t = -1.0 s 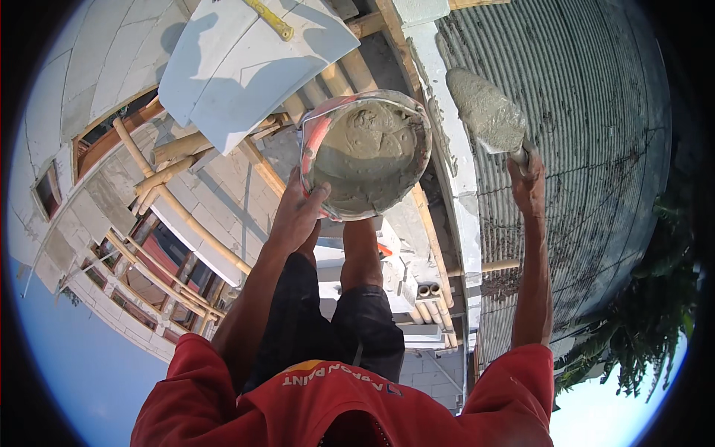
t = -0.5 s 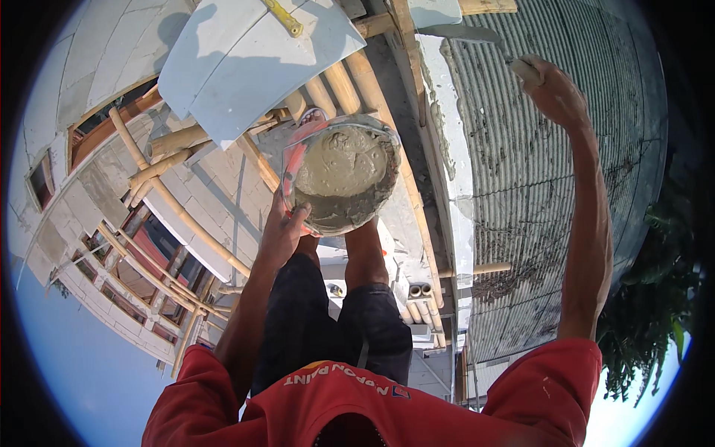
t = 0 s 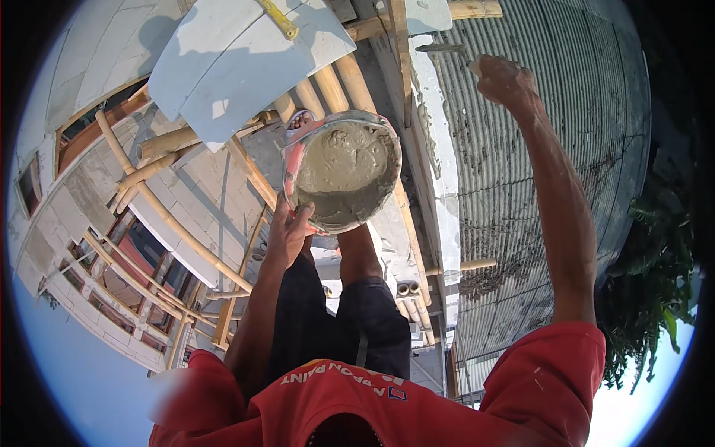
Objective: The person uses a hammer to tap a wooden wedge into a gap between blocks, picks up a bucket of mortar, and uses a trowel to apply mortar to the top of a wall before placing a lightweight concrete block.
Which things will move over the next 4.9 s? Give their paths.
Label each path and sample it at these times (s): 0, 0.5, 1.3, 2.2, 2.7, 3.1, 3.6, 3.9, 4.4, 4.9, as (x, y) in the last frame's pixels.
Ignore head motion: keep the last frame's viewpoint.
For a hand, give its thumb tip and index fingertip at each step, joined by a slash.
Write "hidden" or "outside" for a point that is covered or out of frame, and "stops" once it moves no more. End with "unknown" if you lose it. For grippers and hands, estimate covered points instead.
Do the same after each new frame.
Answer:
red mortar bucket: (342, 171) (341, 175) (353, 159) (346, 152) (336, 171) (285, 151) (169, 57) (178, 39) (183, 36) (183, 36)
wooden-handled trowel: (458, 54) (491, 45) (403, 183) (467, 81) (482, 59) (488, 121) (294, 57) (187, 35) (190, 43) (190, 43)
left hand: (309, 205)/(298, 184) (300, 206)/(287, 183) (308, 191)/(297, 164) (305, 190)/(297, 168) (295, 207)/(283, 184) (253, 203)/(252, 183) (172, 101)/(182, 92) (184, 70)/(195, 65) (187, 118)/(196, 117) (194, 130)/(208, 127)
right hand: (488, 75)/(481, 71) (524, 85)/(527, 71) (440, 213)/(442, 191) (479, 121)/(491, 106) (502, 105)/(513, 92) (492, 163)/(501, 159) (327, 142)/(333, 121) (179, 43)/(192, 46) (298, 33)/(307, 17) (321, 36)/(331, 44)

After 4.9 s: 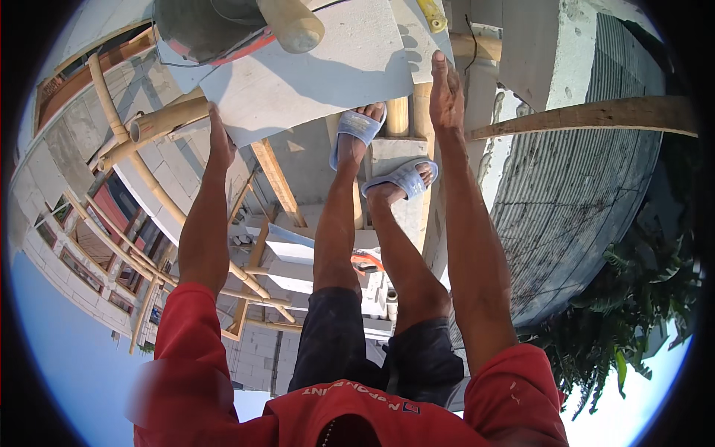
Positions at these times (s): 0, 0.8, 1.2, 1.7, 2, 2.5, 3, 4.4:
white lightweight concrete block: (307, 76) (325, 106) (322, 105) (342, 143) (380, 261) (513, 346) (540, 245) (520, 162)
left hand: (211, 105)/(227, 101) (216, 154)/(235, 157) (218, 158)/(241, 161) (206, 189)/(235, 190) (209, 243)/(232, 245) (537, 327)/(495, 272) (467, 204)/(466, 196) (496, 151)/(488, 142)
right hand: (441, 54)/(433, 58) (374, 116)/(418, 79) (338, 134)/(284, 122) (364, 120)/(340, 112) (379, 273)/(376, 247) (472, 372)/(523, 350) (520, 281)/(561, 270) (497, 199)/(541, 191)

